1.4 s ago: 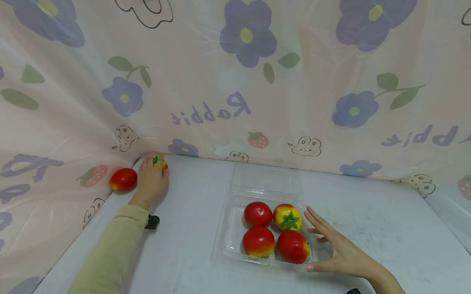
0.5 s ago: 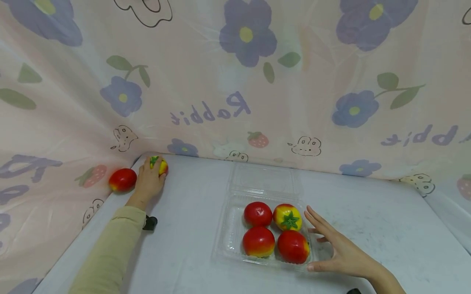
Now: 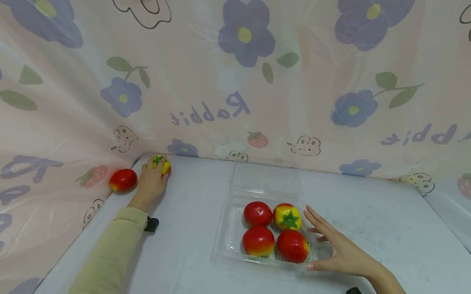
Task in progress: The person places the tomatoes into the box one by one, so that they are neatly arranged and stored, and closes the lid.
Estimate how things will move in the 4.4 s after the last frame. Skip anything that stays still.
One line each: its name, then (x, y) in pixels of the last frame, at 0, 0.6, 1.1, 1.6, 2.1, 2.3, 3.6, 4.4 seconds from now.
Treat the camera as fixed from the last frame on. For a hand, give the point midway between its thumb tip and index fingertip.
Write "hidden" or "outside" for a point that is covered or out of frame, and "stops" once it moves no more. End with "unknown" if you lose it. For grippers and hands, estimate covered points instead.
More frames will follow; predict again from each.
red and yellow tomato: (160, 167) (165, 164) (173, 165) (182, 166) (188, 168) (193, 170) (213, 179) (227, 189)
left hand: (166, 166) (172, 166) (180, 167) (188, 169) (194, 172) (199, 174) (220, 184) (234, 195)

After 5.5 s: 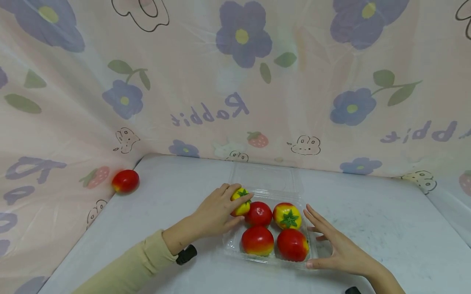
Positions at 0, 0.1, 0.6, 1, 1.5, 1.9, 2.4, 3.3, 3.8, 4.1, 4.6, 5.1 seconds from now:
red and yellow tomato: (238, 201) (238, 201) (239, 202) (239, 202) (239, 203) (239, 203) (238, 218) (237, 224) (240, 229) (238, 231) stops
left hand: (251, 210) (251, 208) (245, 205) (246, 207) (247, 206) (247, 207) (252, 222) (245, 223) (244, 229) (246, 231) (246, 231) (234, 209)

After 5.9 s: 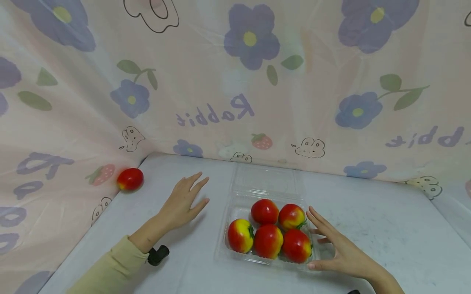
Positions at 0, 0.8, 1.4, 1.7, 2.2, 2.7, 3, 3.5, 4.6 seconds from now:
red and yellow tomato: (130, 179) (130, 179) (130, 179) (130, 179) (130, 179) (131, 178) (132, 177) (131, 177) (141, 174)

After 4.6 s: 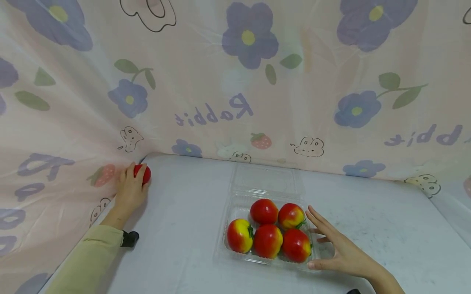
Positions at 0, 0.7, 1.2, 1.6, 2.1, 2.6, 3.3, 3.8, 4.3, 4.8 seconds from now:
red and yellow tomato: (140, 175) (157, 169) (170, 168) (178, 168) (186, 170) (192, 172) (204, 175) (215, 180) (226, 187) (235, 195)
left hand: (146, 175) (163, 171) (175, 170) (183, 172) (191, 174) (199, 176) (211, 180) (222, 185) (232, 193) (241, 199)

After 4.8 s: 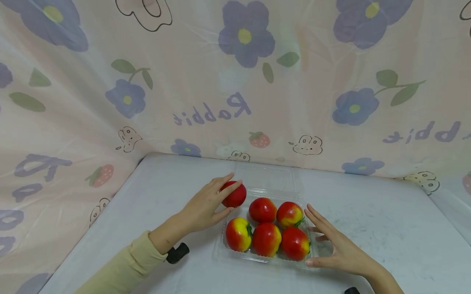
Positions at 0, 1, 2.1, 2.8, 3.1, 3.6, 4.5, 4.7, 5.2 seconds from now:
red and yellow tomato: (233, 194) (241, 205) stops
left hand: (239, 198) (250, 213) (256, 211) (251, 205) unknown
right hand: (308, 234) (307, 234) (307, 232) (309, 233) (310, 228) (308, 218) (304, 200) (303, 196) (303, 192)

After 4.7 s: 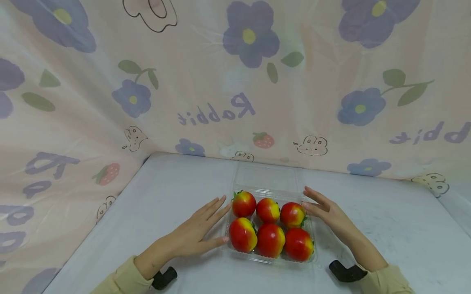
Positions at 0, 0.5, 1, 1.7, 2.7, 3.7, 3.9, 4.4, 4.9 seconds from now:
right hand: (307, 197) (307, 193) (309, 189) (308, 188) (307, 184) (313, 181) (317, 182) (323, 182) (319, 189)

